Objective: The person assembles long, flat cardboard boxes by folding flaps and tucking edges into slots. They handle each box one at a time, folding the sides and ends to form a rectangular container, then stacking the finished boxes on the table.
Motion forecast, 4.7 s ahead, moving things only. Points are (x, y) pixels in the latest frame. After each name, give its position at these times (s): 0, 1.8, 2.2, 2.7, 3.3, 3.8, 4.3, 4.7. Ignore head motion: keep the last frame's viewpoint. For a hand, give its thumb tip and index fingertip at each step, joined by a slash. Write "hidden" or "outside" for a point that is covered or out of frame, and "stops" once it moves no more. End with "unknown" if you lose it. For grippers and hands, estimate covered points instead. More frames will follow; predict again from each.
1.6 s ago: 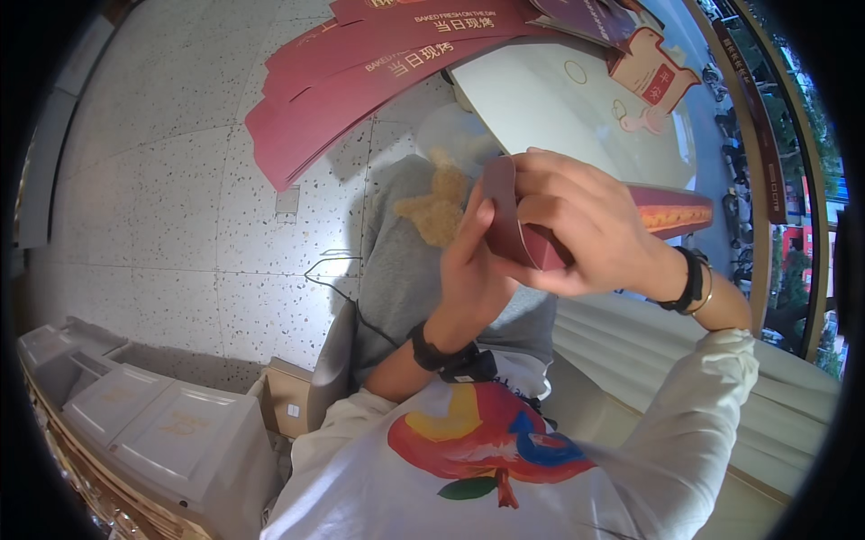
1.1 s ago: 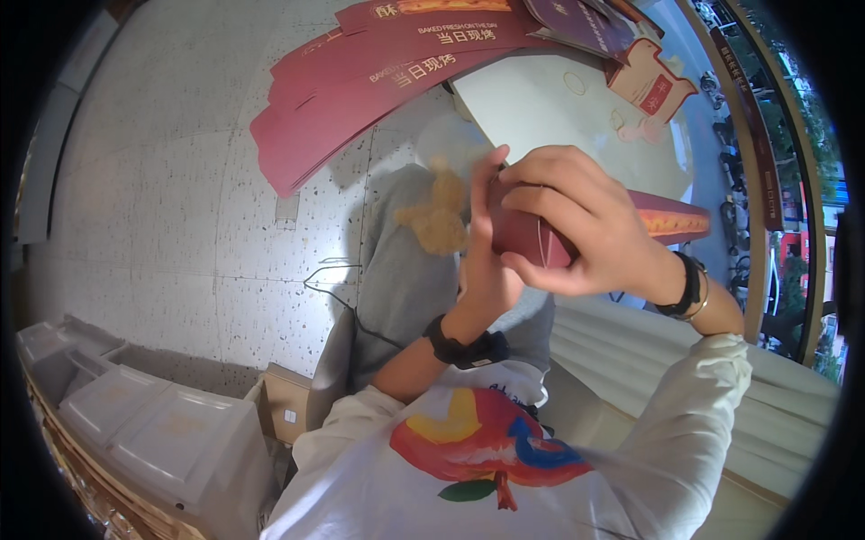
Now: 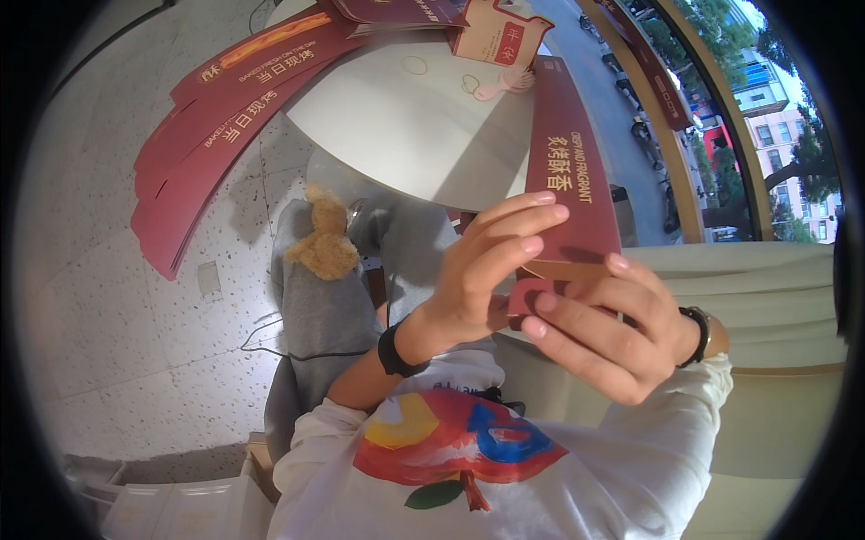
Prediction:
long maroon cardboard box: (570, 182) (465, 129) (422, 93) (412, 93) (450, 96) (477, 106) stops
long maroon box with handle sleeve: hidden (501, 212) (501, 212) (495, 188) (562, 209) (607, 171) (570, 163) (546, 278)
left hand: (563, 297)/(541, 241) (374, 203)/(358, 139) (264, 166)/(256, 94) (297, 158)/(280, 66) (330, 143)/(337, 75) (529, 151)/(518, 82) (674, 86)/outside (640, 423)/(744, 357)
right hand: (561, 319)/(539, 314) (453, 398)/(447, 384) (506, 246)/(507, 242) (485, 197)/(495, 191) (569, 272)/(561, 275) (601, 298)/(619, 292) (554, 282)/(586, 263) (536, 216)/(553, 206)

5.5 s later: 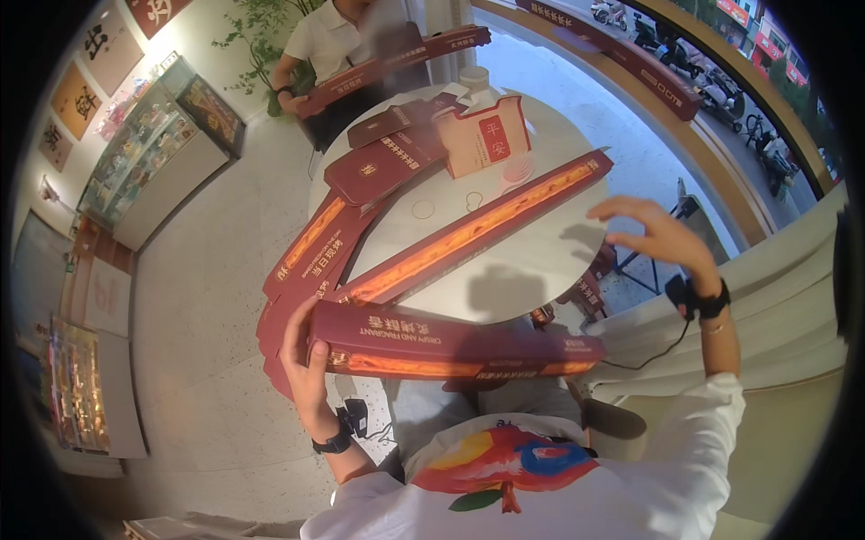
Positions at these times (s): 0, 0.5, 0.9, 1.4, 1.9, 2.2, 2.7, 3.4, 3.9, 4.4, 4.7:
long maroon box with handle sleeve: (466, 348) (455, 369) (459, 364) (464, 373) stops
roll of tape: (473, 84) (482, 82) (484, 62) (378, 259) (376, 334) (384, 337) (401, 339) (407, 341) (394, 339) (395, 337) (372, 340)
left hand: (325, 342)/(313, 300) (325, 386)/(319, 343) (323, 368)/(316, 337) (381, 327)/(312, 260) (379, 365)/(321, 311) (395, 365)/(333, 321) (414, 368)/(348, 318) (415, 370)/(353, 325) (406, 365)/(340, 325) (404, 361)/(339, 324) (386, 359)/(326, 326)
right hand: (609, 241)/(594, 214) (497, 77)/(487, 73) (490, 60)/(484, 51) (411, 240)/(372, 207) (397, 319)/(365, 305) (418, 301)/(380, 298) (431, 305)/(404, 288) (439, 288)/(431, 280) (422, 298)/(408, 285) (431, 305)/(430, 292) (469, 290)/(459, 281)

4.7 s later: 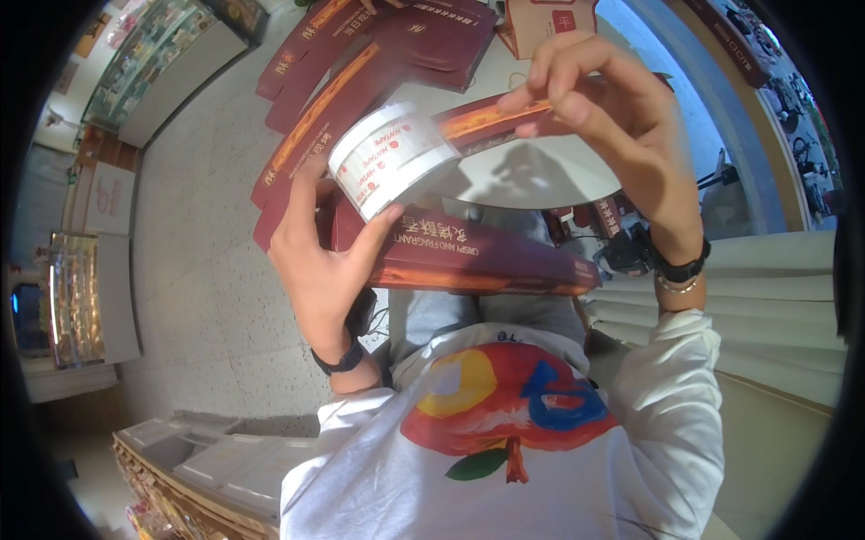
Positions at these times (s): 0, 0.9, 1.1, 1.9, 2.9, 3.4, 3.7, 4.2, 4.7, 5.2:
long maroon box with handle sleeve: (480, 258) (463, 276) (458, 242) (494, 199) (505, 238) (522, 227) (530, 234) (536, 237) (540, 248) (541, 265)
roll of tape: (393, 159) (539, 20) outside (621, 38) stops
small piece of tape: hidden hidden hidden hidden (503, 97) (538, 96) (542, 117) (549, 128) (538, 155) (488, 231)
left hand: (401, 209)/(332, 162) (404, 321)/(354, 217) (374, 302)/(328, 224) (349, 243)/(338, 197) (526, 211)/(456, 145) (544, 212)/(479, 159) (551, 213)/(483, 159) (546, 221)/(505, 175) (540, 231)/(501, 181) (497, 293)/(446, 214)
right hand: (544, 101)/(527, 94) outside outside (629, 13)/(633, 13) (505, 92)/(495, 103) (519, 113)/(518, 103) (527, 135)/(530, 126) (532, 140)/(539, 126) (527, 161)/(536, 165) (495, 217)/(496, 205)

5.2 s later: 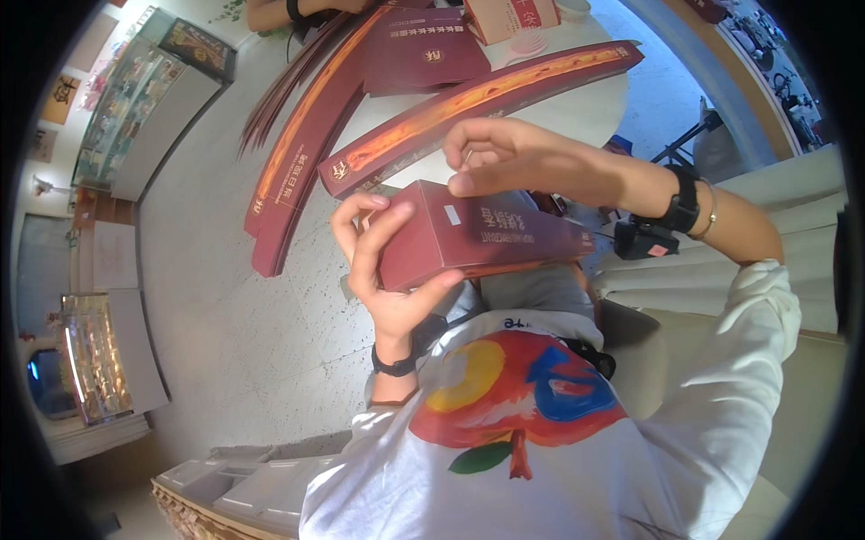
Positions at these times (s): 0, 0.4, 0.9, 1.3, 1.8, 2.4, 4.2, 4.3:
long maroon cardboard box: (473, 104) (473, 104) (473, 104) (473, 104) (473, 104) (473, 104) (501, 91) (503, 94)
long maroon box with handle sleeve: (497, 235) (449, 252) (411, 275) (427, 260) (458, 274) (456, 275) (610, 170) (610, 166)
small piece of tape: (453, 215) (329, 248) (302, 287) (293, 300) hidden hidden hidden hidden
left hand: (475, 274)/(409, 207) (349, 300)/(309, 242) (305, 321)/(276, 280) (294, 327)/(282, 301) (443, 302)/(440, 240) (413, 323)/(418, 267) (456, 142)/(438, 91) (460, 141)/(442, 91)
right hand: (449, 199)/(457, 189) (427, 219)/(419, 204) (543, 259)/(520, 208) (546, 230)/(532, 188) (529, 250)/(523, 217) (616, 216)/(634, 150) (606, 155)/(601, 156) (603, 154)/(601, 144)

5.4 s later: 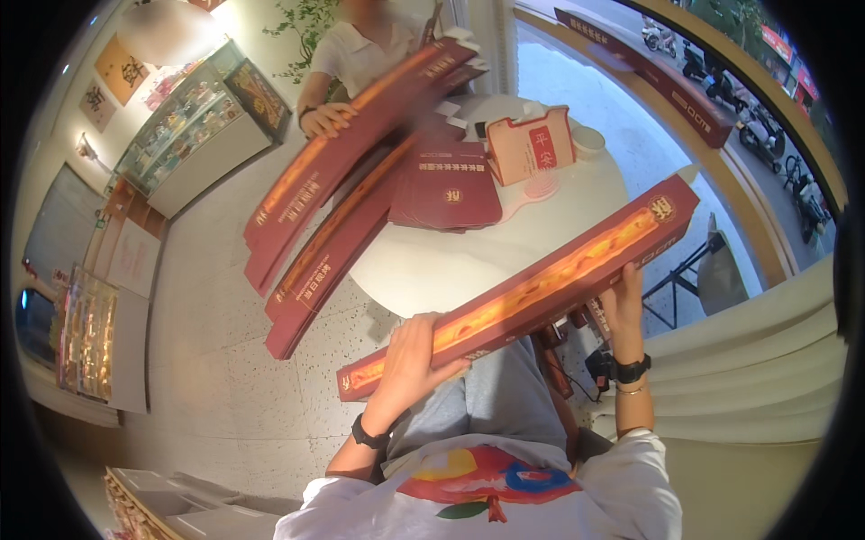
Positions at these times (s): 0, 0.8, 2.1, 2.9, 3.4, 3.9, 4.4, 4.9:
long maroon cardboard box: (534, 290) (441, 337) (459, 375) (506, 328) (471, 318) (465, 293) (491, 278) (491, 271)
flat maroon cardboard sleeve: (450, 186) (450, 186) (450, 186) (450, 186) (450, 186) (460, 203) (473, 199) (470, 196)
left hand: (468, 362)/(439, 316) (464, 378)/(419, 310) (469, 390)/(472, 342) (375, 380)/(353, 333) (360, 388)/(341, 356) (376, 369)/(357, 328) (398, 351)/(378, 299) (412, 335)/(391, 290)
right hand: (625, 266)/(620, 233) (475, 352)/(522, 264) (447, 390)/(460, 339) (683, 235)/(675, 224) (657, 201)/(663, 192) (477, 223)/(467, 206) (491, 210)/(455, 194) (493, 192)/(488, 192)

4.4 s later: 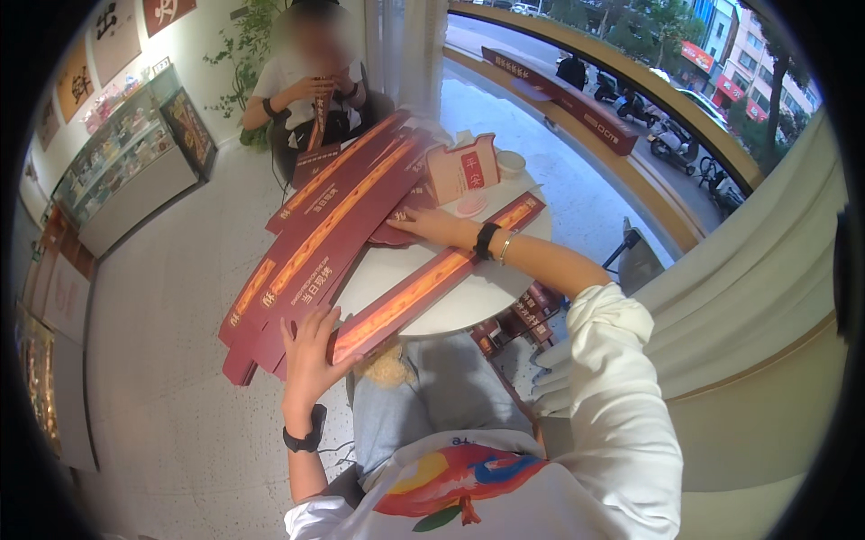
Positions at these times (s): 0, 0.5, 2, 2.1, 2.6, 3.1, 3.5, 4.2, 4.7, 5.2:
long maroon cardboard box: (439, 274) (437, 271) (474, 396) stops
flat maroon cardboard sleeve: (403, 223) (405, 217) (450, 448) (459, 448) (476, 427) (481, 412) (453, 401) (460, 412) (493, 382) (483, 400)
left hand: (358, 362)/(334, 314) (367, 345)/(342, 306) (451, 499)/(450, 405) (455, 497)/(454, 407) (468, 461)/(471, 409) (463, 444)/(470, 414) (406, 424)/(413, 397) (416, 437)/(384, 422) (475, 458)/(409, 429) (462, 452)/(398, 407)
right hand: (419, 232)/(386, 219) (424, 212)/(420, 212) (450, 504)/(452, 438) (456, 502)/(458, 438) (471, 469)/(476, 420) (471, 457)/(484, 409) (509, 411)/(530, 374) (525, 419)/(544, 383) (543, 410)/(564, 375) (530, 428)/(560, 378)

